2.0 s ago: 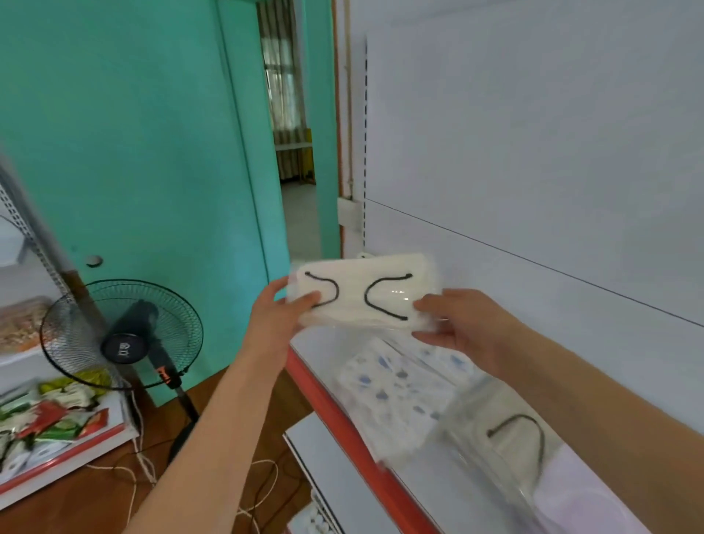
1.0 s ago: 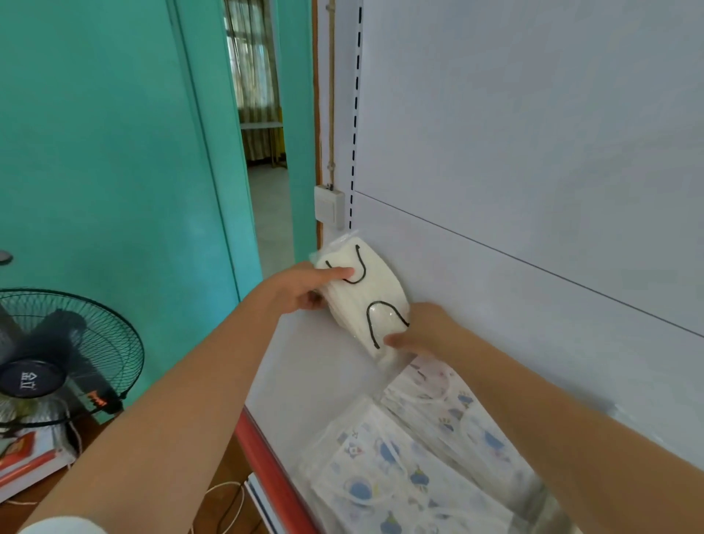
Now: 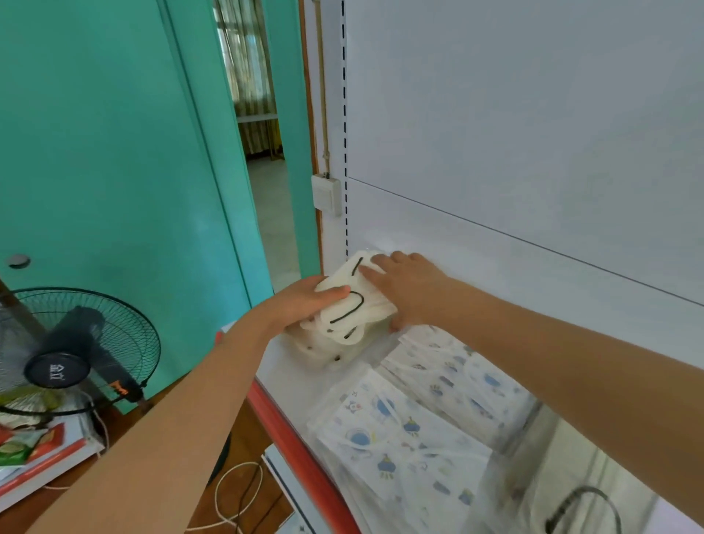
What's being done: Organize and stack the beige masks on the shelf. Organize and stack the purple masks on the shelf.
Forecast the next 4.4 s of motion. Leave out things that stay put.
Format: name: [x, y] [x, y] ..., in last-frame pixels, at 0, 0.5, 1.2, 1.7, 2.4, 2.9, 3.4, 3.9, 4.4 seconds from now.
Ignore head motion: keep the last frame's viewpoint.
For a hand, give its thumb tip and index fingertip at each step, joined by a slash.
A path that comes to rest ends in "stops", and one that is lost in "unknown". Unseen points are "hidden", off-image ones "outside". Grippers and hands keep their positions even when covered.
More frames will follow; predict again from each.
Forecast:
stack of cream masks with black loops: [345, 308] [380, 313] hidden hidden hidden hidden hidden hidden hidden
left hand: [351, 284]/[343, 290] [388, 256]/[366, 239] unknown
right hand: [389, 327]/[361, 259] [448, 277]/[433, 251] unknown

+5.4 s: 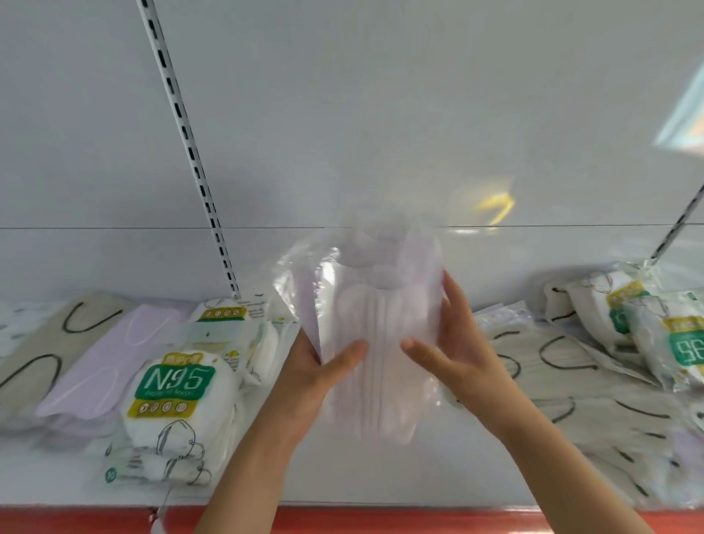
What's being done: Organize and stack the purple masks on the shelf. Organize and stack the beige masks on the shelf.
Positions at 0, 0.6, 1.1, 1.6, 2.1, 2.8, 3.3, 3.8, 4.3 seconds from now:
stack of purple masks: [372, 330] [398, 381] [424, 376] [265, 324] [28, 351] hidden hidden [163, 335] [163, 335]
stack of beige masks with black loops: [539, 358] [539, 358] [539, 358] [539, 358] [539, 358] [539, 358] [549, 361] [483, 340] [402, 373]
left hand: [367, 347]/[354, 310] [408, 412]/[390, 357] [433, 425]/[406, 339] [285, 355]/[276, 330] [63, 376]/[15, 341] [445, 396]/[445, 358] [444, 360]/[456, 340] [450, 428]/[423, 353] [388, 359]/[383, 353]
right hand: [398, 349]/[422, 276] [393, 373]/[409, 290] [424, 336]/[440, 303] [288, 265]/[278, 260] [117, 275]/[158, 250] [509, 397]/[546, 335] [568, 382]/[576, 357] [440, 362]/[437, 361] [546, 417]/[538, 376]

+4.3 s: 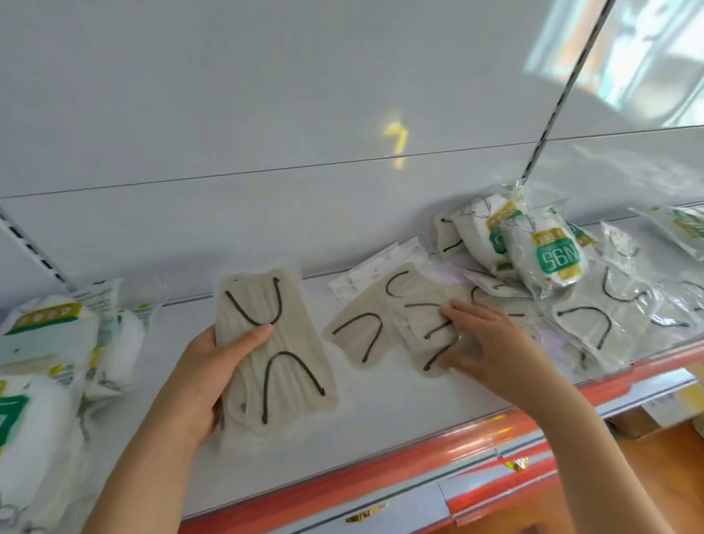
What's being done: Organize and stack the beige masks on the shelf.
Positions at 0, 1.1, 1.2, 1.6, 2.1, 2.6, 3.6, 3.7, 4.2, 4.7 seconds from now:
stack of beige masks with black loops: [273, 350] [274, 381] [266, 370] [206, 338] [254, 379] [273, 374] [335, 352] [314, 347] [294, 339] [309, 313]
wrapped beige mask with black loops: hidden hidden hidden hidden hidden hidden [477, 347] [477, 347] [438, 302] hidden
left hand: [274, 329]/[271, 322] [277, 347]/[292, 339] [260, 338]/[267, 321] [231, 318]/[210, 315] [206, 317]/[244, 323] [263, 338]/[268, 331] [323, 312]/[336, 309] [326, 321]/[326, 309] [293, 319]/[290, 302] [319, 322]/[299, 287]
right hand: [441, 348]/[433, 310] [329, 404]/[264, 354] [349, 377]/[300, 318] [295, 349]/[310, 278] [260, 368]/[253, 354] [413, 306]/[397, 304] [348, 350]/[355, 315] [338, 361]/[340, 317] [448, 318]/[452, 317] [361, 321]/[404, 242]

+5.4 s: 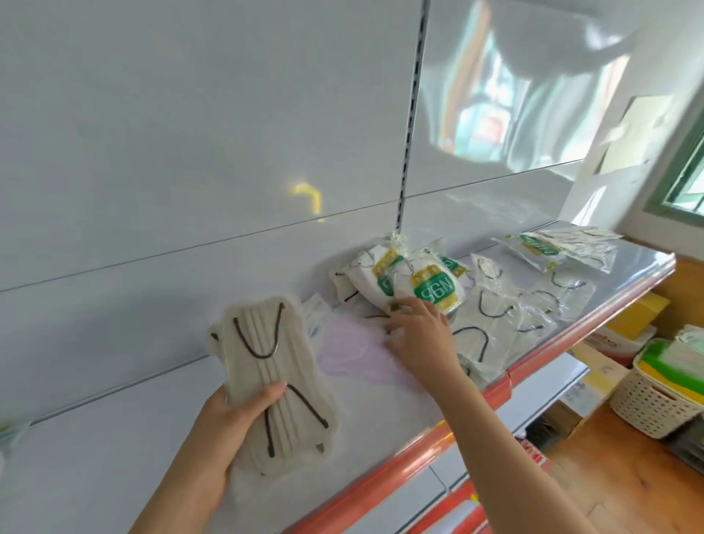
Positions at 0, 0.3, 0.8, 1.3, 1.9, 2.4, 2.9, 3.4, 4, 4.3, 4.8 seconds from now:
stack of beige masks with black loops: [275, 383] [304, 378] [340, 360] [368, 355] [330, 350] [277, 338] [225, 339] [307, 310] [305, 302] [321, 312] [375, 347]
wrapped white mask with black loops: [482, 328] [482, 328] [487, 318] [504, 313] [422, 273] [382, 313] [382, 313] hidden hidden hidden hidden
left hand: [292, 384]/[284, 380] [274, 348]/[313, 363] [348, 361]/[344, 352] [371, 357]/[365, 345] [331, 345]/[323, 335] [284, 339]/[268, 326] [232, 334]/[218, 338] [310, 312]/[299, 296] [312, 306]/[304, 300] [325, 313]/[313, 305] [363, 333]/[380, 334]
right hand: [383, 330]/[385, 312] [337, 388]/[308, 388] [468, 341]/[478, 329] [514, 311]/[504, 317] [433, 319]/[419, 298] [416, 352]/[410, 329] [433, 337]/[442, 316] [410, 360]/[410, 340] [415, 374]/[423, 326] [466, 352]/[464, 349] [448, 313]/[435, 298]

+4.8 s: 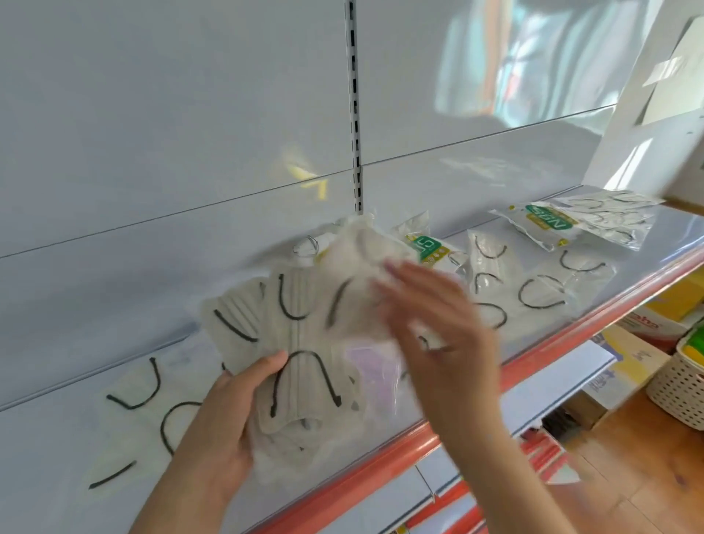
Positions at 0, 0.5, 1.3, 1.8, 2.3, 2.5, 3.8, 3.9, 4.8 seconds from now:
stack of beige masks with black loops: [292, 358] [260, 362] [240, 366] [187, 393] [44, 441] outside hidden hidden outside
left hand: [276, 341]/[301, 341] [274, 349]/[272, 342] [256, 354]/[256, 331] [230, 440]/[221, 394] [133, 476]/[129, 431] outside unknown
right hand: [367, 321]/[353, 300] [411, 357]/[436, 347] [309, 364]/[273, 309] [192, 424]/[212, 323] outside/[35, 362] outside outside outside outside

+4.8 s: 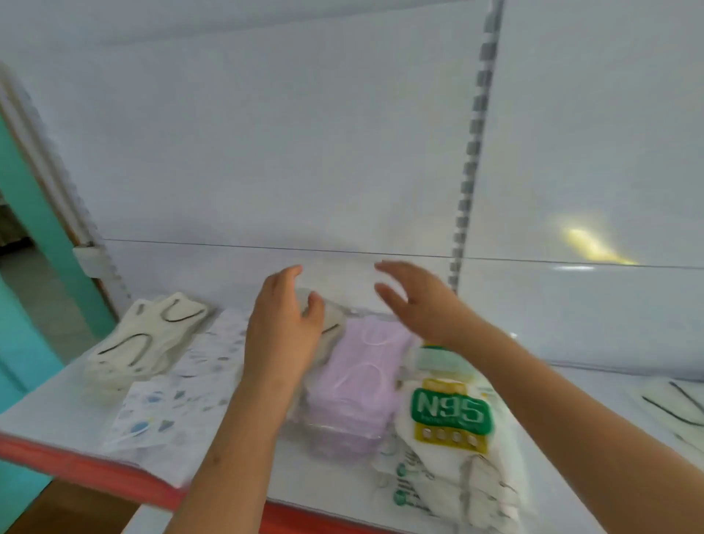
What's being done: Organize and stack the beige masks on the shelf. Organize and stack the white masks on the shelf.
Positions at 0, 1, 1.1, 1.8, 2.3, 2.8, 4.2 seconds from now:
stack of white masks with black loops: [673, 410] [691, 423] outside [619, 399] [645, 381] [686, 410] outside
left hand: [328, 296]/[317, 268] outside outside [638, 410]/[635, 393] outside outside outside
right hand: [390, 278]/[391, 256] outside outside outside outside outside outside

